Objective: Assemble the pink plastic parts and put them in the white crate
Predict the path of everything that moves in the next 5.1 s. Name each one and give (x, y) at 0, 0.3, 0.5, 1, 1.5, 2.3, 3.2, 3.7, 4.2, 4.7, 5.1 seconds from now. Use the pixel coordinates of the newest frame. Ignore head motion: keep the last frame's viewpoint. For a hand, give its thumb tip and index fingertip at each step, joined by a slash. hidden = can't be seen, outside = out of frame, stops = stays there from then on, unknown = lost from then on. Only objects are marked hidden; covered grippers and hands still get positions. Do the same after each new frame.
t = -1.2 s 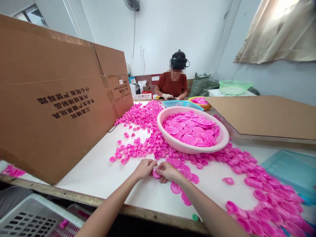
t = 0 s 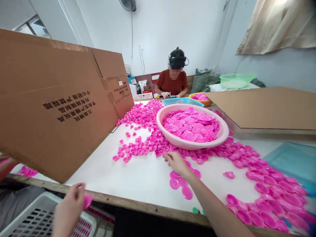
pink plastic disc: hidden hidden (169, 159) (171, 160) (164, 165) (161, 173) (153, 170) (141, 187) hidden hidden hidden
small pink plastic cup: hidden hidden hidden (155, 164) (158, 169) (159, 171) (152, 169) (139, 188) hidden hidden hidden
small pink plastic cup: hidden hidden hidden hidden hidden hidden hidden hidden hidden (144, 150) (154, 164)
left hand: (90, 190)/(91, 189) (79, 201)/(78, 198) (126, 164)/(123, 158) (153, 164)/(154, 161) (160, 172)/(157, 160) (158, 156)/(157, 152) (150, 160)/(151, 169) (136, 177)/(135, 185) (97, 189)/(92, 184) (147, 151)/(145, 148) (155, 167)/(157, 161)
right hand: (166, 156)/(164, 161) (171, 159)/(169, 161) (170, 160)/(168, 159) (171, 163)/(170, 160) (163, 161)/(163, 160) (158, 169)/(158, 166) (152, 169)/(151, 165) (146, 182)/(144, 176) (176, 160)/(177, 160) (173, 162)/(174, 162) (173, 164)/(172, 158)

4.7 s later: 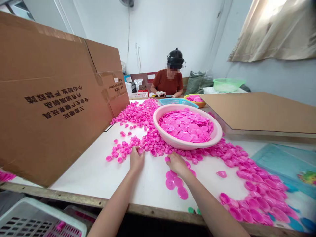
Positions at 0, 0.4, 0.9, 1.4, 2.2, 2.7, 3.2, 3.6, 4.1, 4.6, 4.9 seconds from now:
pink plastic disc: (167, 159) (168, 162) (164, 158) (155, 168) (157, 174) (152, 177) hidden hidden hidden hidden hidden
small pink plastic cup: (140, 151) (150, 165) (152, 165) (153, 169) (156, 174) (151, 178) hidden hidden hidden hidden hidden
small pink plastic cup: hidden hidden hidden hidden hidden hidden hidden (120, 161) (136, 160) (108, 164) (101, 164)
left hand: (143, 151)/(140, 149) (151, 168)/(153, 162) (153, 168)/(153, 164) (157, 173)/(155, 171) (155, 157)/(154, 158) (152, 161)/(152, 165) unknown
right hand: (169, 162)/(170, 162) (169, 164)/(167, 158) (164, 156)/(163, 153) (155, 167)/(155, 165) (155, 171)/(157, 168) (151, 173)/(152, 171) (172, 164)/(171, 163) (171, 166)/(170, 159) stops

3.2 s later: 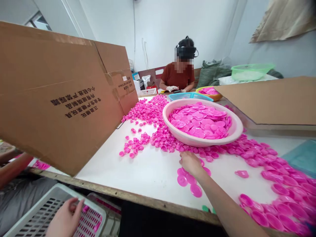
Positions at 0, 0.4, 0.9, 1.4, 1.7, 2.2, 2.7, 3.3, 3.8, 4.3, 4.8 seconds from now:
pink plastic disc: hidden (183, 160) (182, 160) (181, 161) (181, 160) (182, 160) (171, 163) (168, 166) (169, 170) (160, 175) hidden
small pink plastic cup: hidden (132, 155) (146, 155) (121, 158) (115, 158) (162, 168) (166, 164) (166, 166) (168, 170) (158, 175) hidden
right hand: (184, 160)/(182, 160) (182, 162)/(181, 155) (182, 162)/(181, 156) (180, 163)/(180, 156) (180, 163)/(180, 156) (181, 164)/(180, 158) (173, 161)/(169, 156) (167, 166)/(168, 164) (167, 167)/(171, 167) (169, 162)/(170, 160) (189, 167)/(185, 162)

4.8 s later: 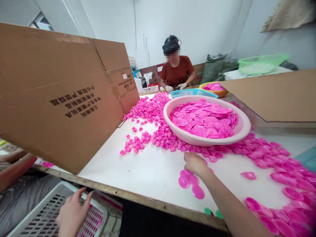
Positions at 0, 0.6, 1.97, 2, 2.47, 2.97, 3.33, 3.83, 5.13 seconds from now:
pink plastic disc: hidden (191, 162) (167, 164) (167, 164) (168, 167) (170, 166) (159, 171) hidden hidden
small pink plastic cup: hidden (138, 151) (165, 165) (164, 165) (167, 166) (168, 166) (157, 172) hidden hidden
pink plastic disc: hidden hidden hidden hidden hidden hidden hidden (184, 164) (173, 160)
left hand: (91, 194)/(88, 192) (142, 154)/(139, 148) (169, 169)/(166, 157) (169, 169)/(165, 156) (166, 152)/(166, 150) (166, 152)/(167, 149) (158, 156)/(157, 155) unknown
right hand: (191, 167)/(187, 162) (192, 165)/(191, 161) (166, 163)/(167, 161) (166, 163)/(167, 161) (166, 163)/(169, 161) (168, 164)/(169, 161) (169, 157)/(168, 159) (187, 166)/(185, 161) (172, 157)/(171, 155)

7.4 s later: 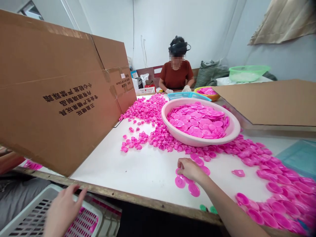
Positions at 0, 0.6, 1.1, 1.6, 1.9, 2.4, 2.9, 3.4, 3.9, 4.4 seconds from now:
pink plastic disc: (179, 172) (176, 161) (167, 168) (169, 173) (170, 173) (91, 198) hidden hidden hidden hidden
small pink plastic cup: hidden (166, 170) (164, 168) (168, 172) (168, 173) (89, 199) hidden hidden hidden hidden
pink plastic disc: (180, 182) (180, 182) (180, 182) (180, 182) (180, 182) (180, 182) (177, 169) (175, 164) (179, 159) (172, 165)
small pink plastic cup: hidden hidden hidden hidden hidden hidden (126, 150) (128, 146) (164, 160) (165, 171)
left hand: (87, 191)/(80, 190) (165, 171)/(165, 167) (168, 172)/(165, 162) (166, 156)/(165, 155) (167, 156)/(167, 156) (93, 183)/(89, 187) (129, 150)/(123, 150) (131, 147)/(128, 146) (166, 161)/(167, 154) (166, 175)/(165, 168)
right hand: (180, 172)/(181, 169) (175, 158)/(174, 156) (167, 166)/(167, 166) (167, 170)/(169, 168) (167, 170)/(169, 167) (179, 183)/(175, 174) (175, 168)/(176, 167) (175, 162)/(173, 156) (179, 157)/(177, 154) (172, 162)/(171, 159)

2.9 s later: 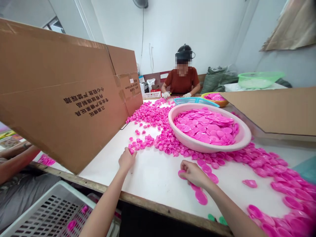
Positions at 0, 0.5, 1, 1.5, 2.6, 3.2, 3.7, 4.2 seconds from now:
pink plastic disc: (183, 174) (181, 169) (186, 164) (178, 169) (172, 175) (174, 180) (166, 181) hidden
small pink plastic cup: (132, 151) (134, 148) (171, 163) (170, 175) (170, 176) (173, 179) (165, 181) hidden
left hand: (135, 152)/(130, 151) (137, 149)/(134, 148) (172, 165)/(173, 158) (172, 179)/(171, 172) (175, 183)/(170, 168) (171, 162)/(171, 160) (166, 164)/(165, 166) unknown
right hand: (181, 173)/(182, 172) (181, 167)/(179, 161) (185, 162)/(183, 158) (178, 167)/(177, 164) (172, 175)/(172, 172) (172, 176)/(173, 171) (173, 176)/(172, 172) (200, 167)/(200, 163)

